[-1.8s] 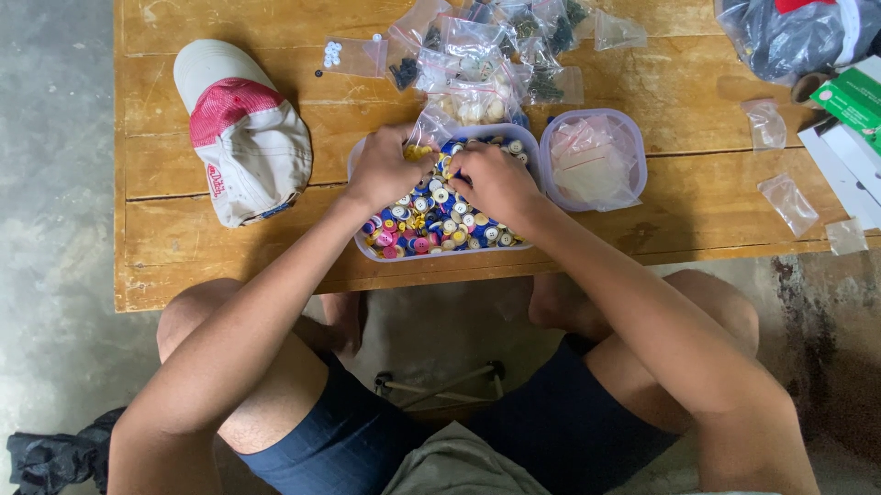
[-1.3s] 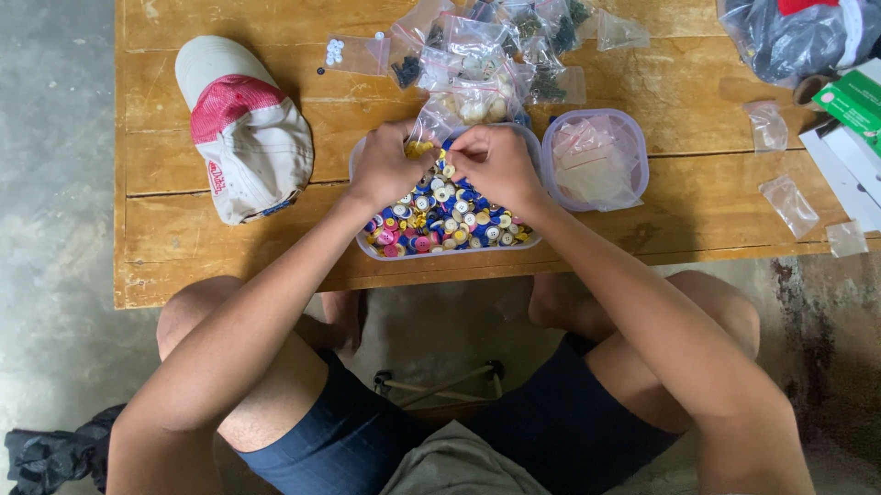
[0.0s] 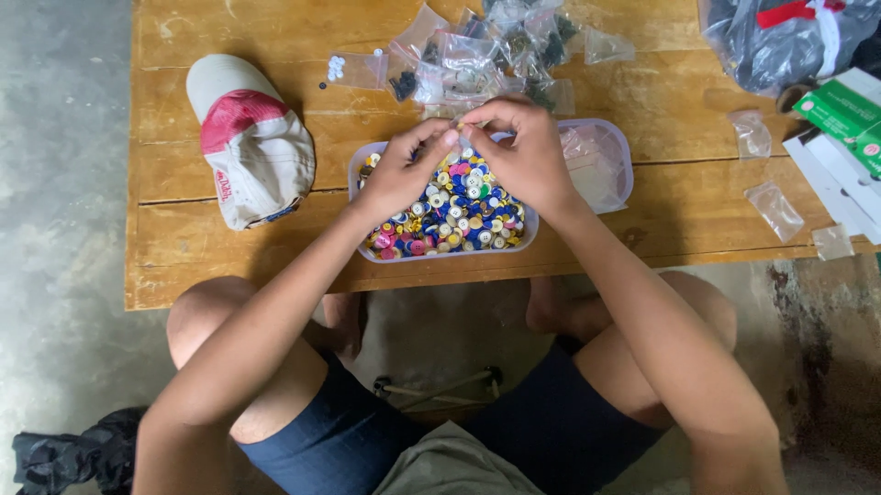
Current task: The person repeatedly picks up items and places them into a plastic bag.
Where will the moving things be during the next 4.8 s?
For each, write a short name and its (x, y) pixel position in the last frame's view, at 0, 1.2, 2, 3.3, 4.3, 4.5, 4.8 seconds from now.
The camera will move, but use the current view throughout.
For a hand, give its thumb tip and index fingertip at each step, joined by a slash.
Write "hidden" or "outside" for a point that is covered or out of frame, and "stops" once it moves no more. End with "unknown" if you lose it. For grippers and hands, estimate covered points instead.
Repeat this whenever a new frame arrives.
small clear zip bag of yellow buttons: (443, 135) (373, 91) (355, 134) (381, 143) (386, 137) (388, 143) (388, 145)
large purple tub of mixed buttons: (443, 201) (443, 201) (443, 201) (429, 172) (429, 183) stops
small purple tub of empty bags: (589, 165) (589, 165) (589, 165) (589, 165) (589, 165) (566, 117) (558, 122)
left hand: (454, 136)/(470, 132) (357, 78)/(387, 96) (351, 110)/(389, 142) (396, 147)/(383, 127) (394, 134)/(393, 128) (402, 141)/(397, 136) (400, 138)/(397, 134)
right hand: (463, 129)/(458, 119) (449, 149)/(438, 143) (436, 220)/(441, 215) (389, 204)/(400, 194) (461, 158)/(470, 150) (516, 138)/(541, 102) (517, 143)/(530, 120)

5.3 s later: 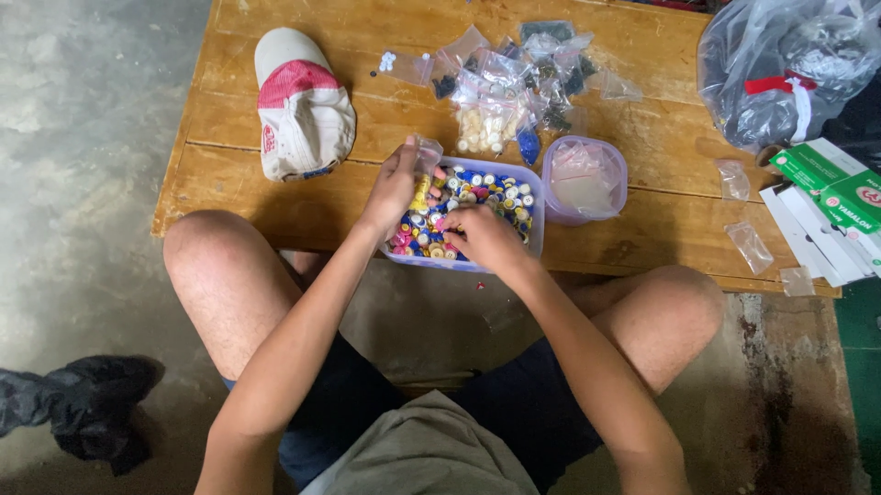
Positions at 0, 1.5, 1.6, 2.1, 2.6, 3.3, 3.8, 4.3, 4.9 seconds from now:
small clear zip bag of yellow buttons: (423, 172) (441, 170) (440, 173) (442, 175) (450, 173) (457, 179) (441, 168) (441, 157) (430, 153)
left hand: (411, 135)/(436, 155) (443, 167)/(450, 177) (439, 162)/(449, 171) (450, 171)/(455, 166) (459, 189)/(451, 152) (460, 195)/(469, 163) (465, 160)/(454, 145) (454, 147)/(450, 139) (452, 145)/(438, 144)
right hand: (450, 236)/(444, 229) (479, 212)/(474, 202) (465, 228)/(460, 222) (452, 232)/(458, 228) (481, 187)/(477, 174) (476, 174)/(467, 165) (462, 201)/(455, 200) (445, 222)/(444, 220) (452, 231)/(448, 226)

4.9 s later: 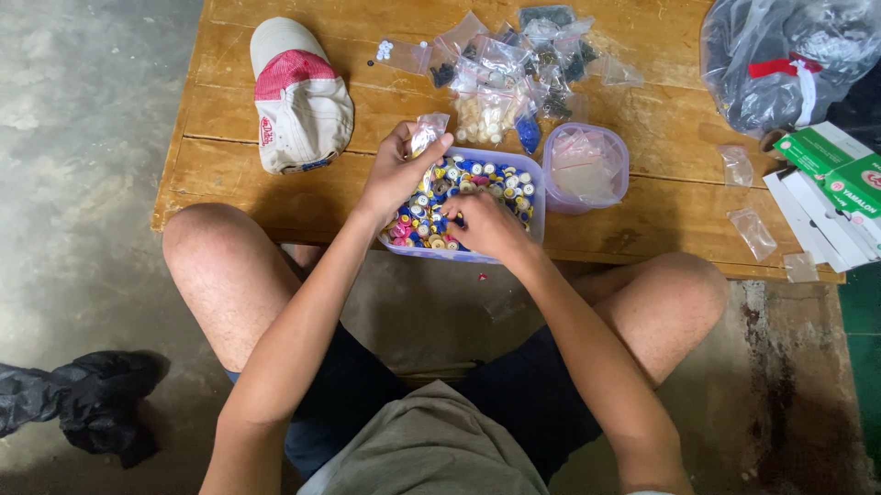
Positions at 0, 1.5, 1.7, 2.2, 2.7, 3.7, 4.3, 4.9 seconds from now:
small clear zip bag of yellow buttons: (427, 143) (431, 193) (432, 193) (433, 191) (434, 189) (437, 216) (436, 184) (434, 183)
left hand: (448, 134)/(435, 133) (431, 207)/(435, 199) (429, 206)/(434, 198) (423, 204)/(426, 191) (422, 203)/(427, 189) (438, 231)/(440, 219) (451, 196)/(454, 190) (436, 198)/(443, 187)
right hand: (451, 222)/(447, 217) (460, 208)/(448, 203) (464, 199)/(452, 201) (454, 217)/(457, 223) (452, 206)/(453, 194) (452, 222)/(451, 216) (464, 189)/(460, 188) (513, 147)/(515, 173)

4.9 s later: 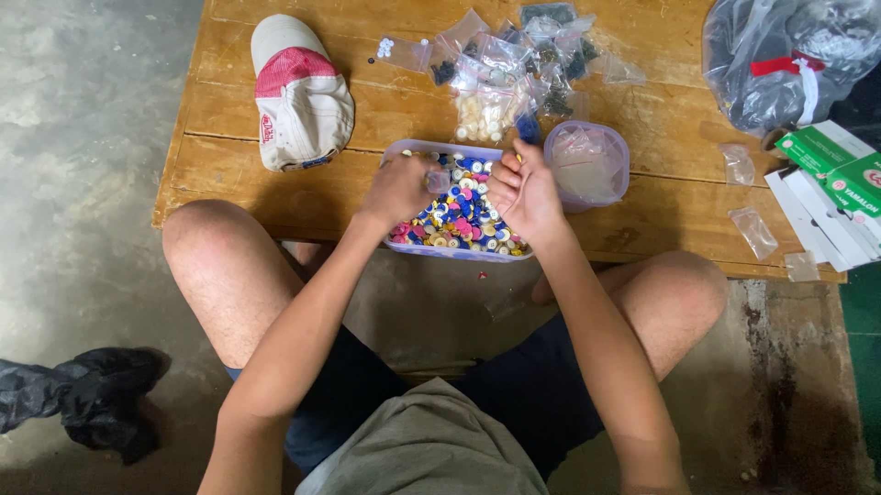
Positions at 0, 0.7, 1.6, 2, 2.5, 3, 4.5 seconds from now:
small clear zip bag of yellow buttons: (436, 180) (453, 203) (452, 206) (452, 200) (442, 171) (432, 161) (425, 159)
left hand: (438, 195)/(445, 184) (436, 205)/(456, 204) (436, 207)/(445, 200) (438, 209)/(448, 200) (464, 173)/(468, 167) (461, 167)/(460, 158) (472, 167)/(461, 165)
right hand: (516, 144)/(518, 170) (476, 189)/(472, 183) (459, 210)/(461, 204) (465, 206)/(463, 206) (473, 176)/(465, 173) (471, 170)/(463, 170) (469, 163)/(462, 171)

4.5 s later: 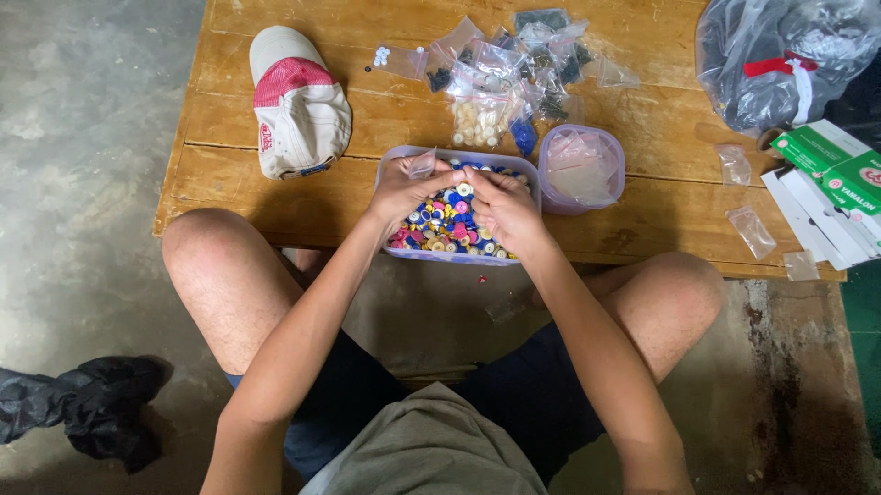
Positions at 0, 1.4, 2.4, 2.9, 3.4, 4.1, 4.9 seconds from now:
small clear zip bag of yellow buttons: (420, 166) (447, 179) (454, 184) (455, 178) (415, 151) (437, 204) (439, 186)
left hand: (466, 174)/(455, 172) (476, 190)/(456, 182) (476, 199)/(453, 202) (479, 188)/(464, 193) (455, 161)/(424, 154) (445, 221)/(428, 219) (454, 192)/(449, 189)
right hand: (463, 170)/(457, 178) (499, 178)/(480, 164) (487, 162)/(461, 135) (508, 158)/(480, 117) (465, 216)/(457, 211) (474, 206)/(483, 208) (474, 197)/(468, 178)

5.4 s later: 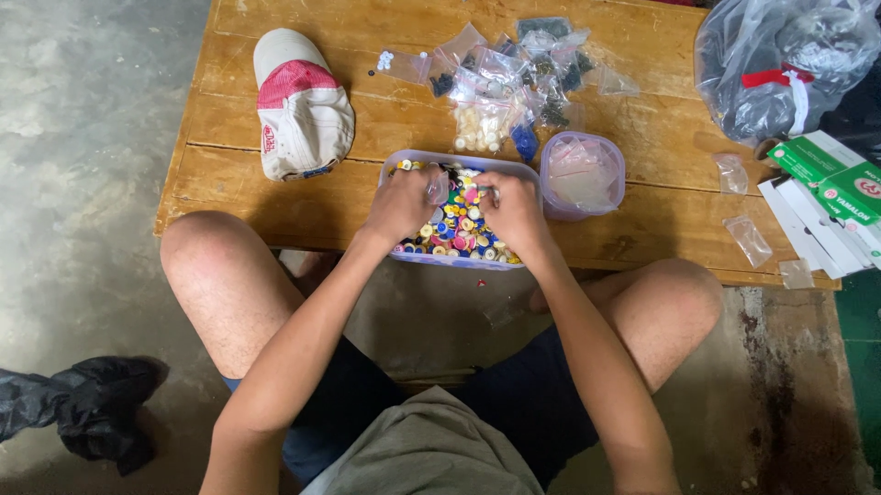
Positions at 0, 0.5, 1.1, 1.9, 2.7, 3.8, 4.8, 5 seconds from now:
small clear zip bag of yellow buttons: (436, 187) (439, 205) (439, 197) (439, 192) (437, 184) (433, 175) (426, 169) (429, 170)
small yellow button: hidden hidden hidden (456, 198) (458, 192) (461, 180) stops
left hand: (431, 202)/(439, 192) (428, 220)/(444, 205) (431, 207)/(445, 202) (440, 203)/(446, 200) (445, 198)/(450, 191) (453, 183)/(459, 178) (453, 178)/(452, 166) (457, 177)/(451, 165)
right hand: (484, 195)/(469, 181) (471, 211)/(465, 207) (470, 211)/(468, 204) (458, 199)/(455, 194) (465, 199)/(459, 186) (470, 185)/(465, 173) stops

